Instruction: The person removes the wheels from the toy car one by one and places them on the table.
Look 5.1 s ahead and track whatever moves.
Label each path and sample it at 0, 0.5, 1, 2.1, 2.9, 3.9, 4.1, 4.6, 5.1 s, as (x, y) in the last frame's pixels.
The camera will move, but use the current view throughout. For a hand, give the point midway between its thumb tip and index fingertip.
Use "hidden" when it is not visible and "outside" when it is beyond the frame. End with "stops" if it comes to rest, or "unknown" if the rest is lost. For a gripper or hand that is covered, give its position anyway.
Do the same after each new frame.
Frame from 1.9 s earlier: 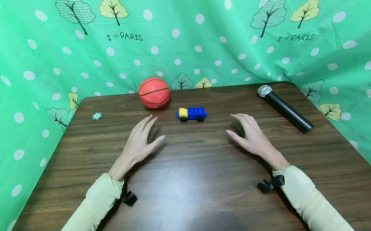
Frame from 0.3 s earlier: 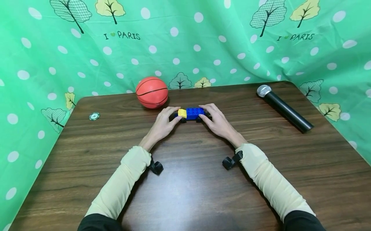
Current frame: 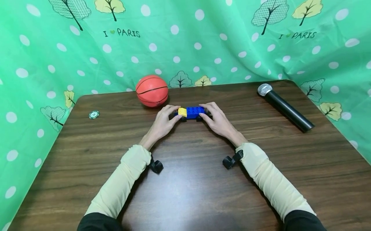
blue and yellow toy car: (191, 113) (191, 113) (191, 113) (191, 115) (189, 118) (193, 122) stops
small black toy wheel: (183, 119) (183, 120) (183, 120) (181, 122) (187, 129) (199, 131) stops
left hand: (187, 111) (186, 112) (186, 112) (190, 109) (196, 109) (199, 112) stops

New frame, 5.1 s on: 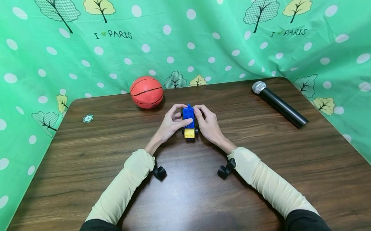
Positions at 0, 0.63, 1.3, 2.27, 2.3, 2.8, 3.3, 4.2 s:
small black toy wheel: hidden hidden hidden (202, 110) (202, 109) (207, 107) (210, 107) (210, 107)
right hand: (199, 109) (201, 108) (199, 112) (201, 108) (201, 107) (210, 105) stops

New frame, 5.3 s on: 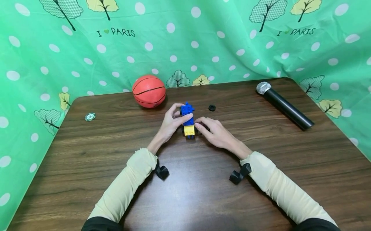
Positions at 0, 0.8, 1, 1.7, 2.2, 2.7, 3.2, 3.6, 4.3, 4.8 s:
blue and yellow toy car: (188, 121) (189, 115) (189, 113) stops
right hand: (201, 124) (202, 120) (202, 119) stops

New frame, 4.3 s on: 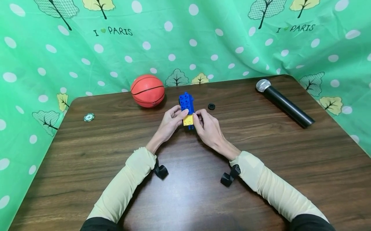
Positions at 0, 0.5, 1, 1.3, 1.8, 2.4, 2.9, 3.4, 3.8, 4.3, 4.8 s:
small black toy wheel: hidden hidden hidden (199, 119) (200, 117) (204, 118) (204, 115) (215, 111) (221, 107) stops
right hand: (200, 116) (200, 115) (199, 117) (199, 118) (201, 116) (203, 117) (208, 115) (218, 110) (225, 106) stops

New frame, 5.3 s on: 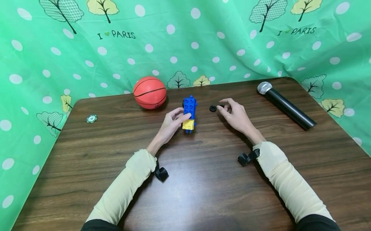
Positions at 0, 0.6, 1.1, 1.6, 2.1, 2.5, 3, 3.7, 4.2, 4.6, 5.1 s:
blue and yellow toy car: (189, 114) (196, 123) (191, 118) (188, 113) (191, 117) (193, 118) (195, 121) (192, 123) stops
small black toy wheel: hidden (185, 122) (182, 111) (190, 101) (198, 106) (199, 109) (201, 111) hidden hidden hidden hidden
left hand: (195, 113) (203, 120) (194, 109) (190, 104) (196, 107) (199, 109) (201, 112) (197, 110) (196, 111) (197, 112) (198, 113)
right hand: (225, 103) (209, 107) (208, 111) (200, 121) (208, 113) (207, 109) (205, 108) (202, 110) stops

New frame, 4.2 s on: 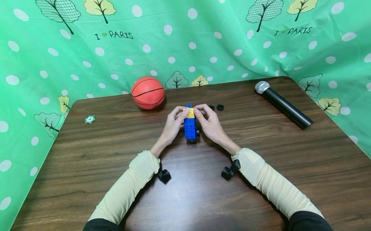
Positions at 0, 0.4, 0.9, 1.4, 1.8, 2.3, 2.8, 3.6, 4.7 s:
small black toy wheel: hidden hidden hidden hidden hidden hidden hidden (209, 109) (218, 107)
right hand: (200, 110) (201, 111) (201, 111) (201, 112) (202, 111) (203, 111) (201, 112) (209, 108) (223, 106)

